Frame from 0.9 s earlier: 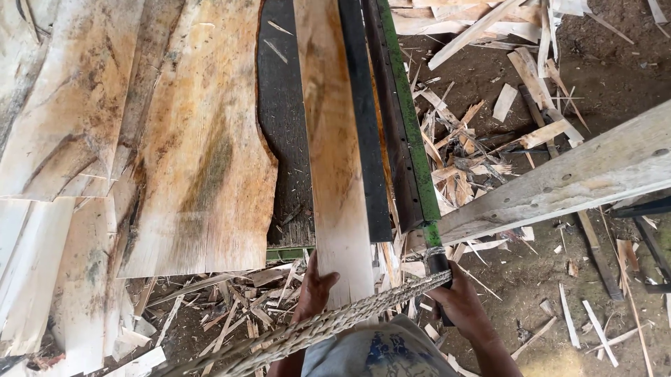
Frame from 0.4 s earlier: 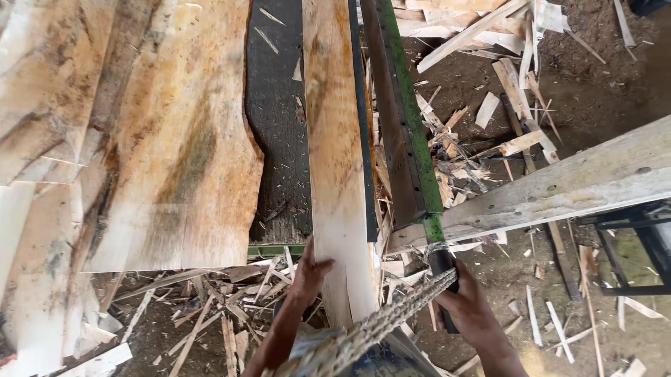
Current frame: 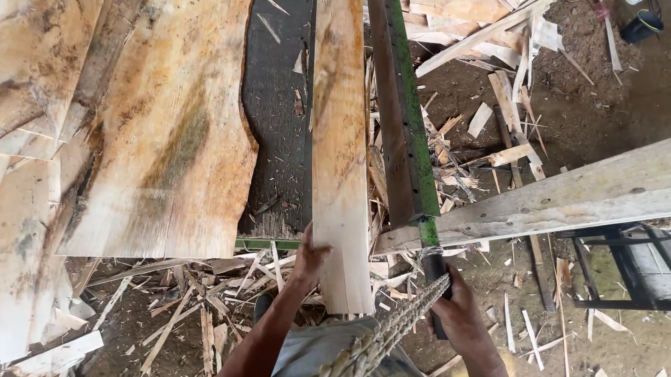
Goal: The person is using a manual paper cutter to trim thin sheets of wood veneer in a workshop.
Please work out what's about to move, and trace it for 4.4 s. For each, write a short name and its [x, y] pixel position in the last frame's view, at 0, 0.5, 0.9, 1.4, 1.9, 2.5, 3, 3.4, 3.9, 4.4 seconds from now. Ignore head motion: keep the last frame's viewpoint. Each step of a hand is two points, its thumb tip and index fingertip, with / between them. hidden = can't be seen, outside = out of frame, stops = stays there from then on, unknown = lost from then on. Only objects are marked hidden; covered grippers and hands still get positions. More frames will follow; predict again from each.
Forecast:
narrow wood veneer strip: [341, 155] [338, 160] [339, 152] [343, 135] [341, 140] [336, 141] [336, 148] [343, 157] stops
green cutter blade arm with black handle: [411, 147] [410, 147] [394, 155] [396, 161] [384, 167] [401, 162] [410, 153] [410, 148] [404, 152] [392, 156]
left hand: [330, 251]/[314, 221] [330, 249]/[313, 219] [331, 243]/[314, 215] [332, 196]/[322, 168] [333, 193]/[320, 164] [328, 194]/[313, 165] [326, 228]/[306, 199] [334, 257]/[313, 228] [335, 260]/[316, 233] [336, 247]/[319, 219]
right hand: [420, 289]/[429, 267] [417, 292]/[424, 266] [401, 290]/[410, 271] [408, 297]/[415, 267] [391, 287]/[393, 281] [406, 290]/[418, 266] [416, 290]/[423, 271] [415, 282]/[425, 267] [411, 287]/[419, 271] [394, 287]/[403, 268]

